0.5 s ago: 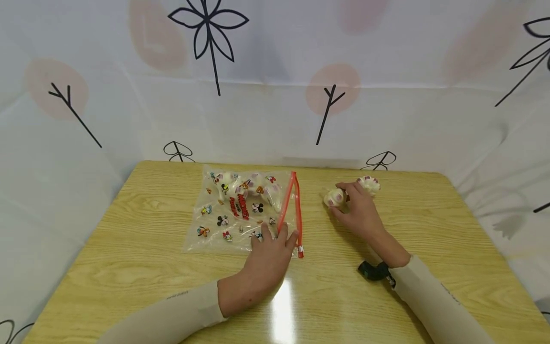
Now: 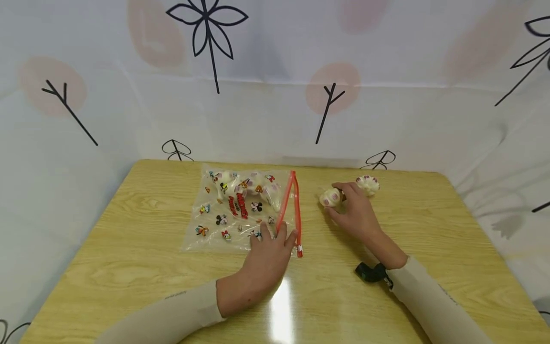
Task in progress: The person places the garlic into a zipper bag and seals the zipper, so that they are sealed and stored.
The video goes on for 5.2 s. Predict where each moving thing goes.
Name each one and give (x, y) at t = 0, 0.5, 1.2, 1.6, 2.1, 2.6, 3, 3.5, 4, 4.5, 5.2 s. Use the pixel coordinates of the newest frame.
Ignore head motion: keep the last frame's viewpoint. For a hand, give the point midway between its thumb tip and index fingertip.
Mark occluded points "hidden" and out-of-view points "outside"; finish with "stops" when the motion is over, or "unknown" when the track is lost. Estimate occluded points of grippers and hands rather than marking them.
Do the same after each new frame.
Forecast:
white garlic bulb with purple streaks: (330, 198) (321, 200) (309, 202) (302, 200) (294, 199) (290, 199) (282, 200) (273, 199) stops
right hand: (339, 198) (328, 201) (315, 203) (311, 202) (304, 200) (301, 200) (297, 200) (290, 200) (288, 195) (285, 191) (291, 197)

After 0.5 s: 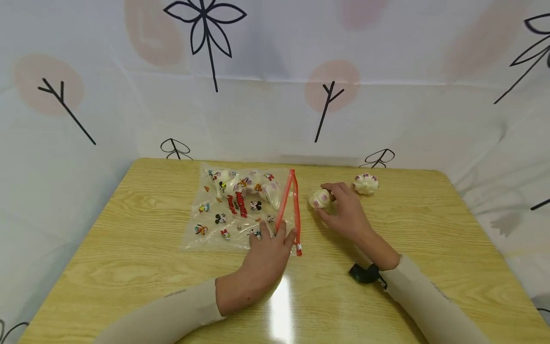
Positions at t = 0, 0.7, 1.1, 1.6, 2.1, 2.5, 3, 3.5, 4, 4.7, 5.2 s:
white garlic bulb with purple streaks: (320, 199) (308, 201) (302, 199) (293, 198) (290, 198) (281, 199) (273, 198) stops
right hand: (328, 200) (315, 202) (311, 201) (303, 199) (300, 199) (296, 199) (289, 199) (287, 194) (284, 190) (290, 196) (306, 197)

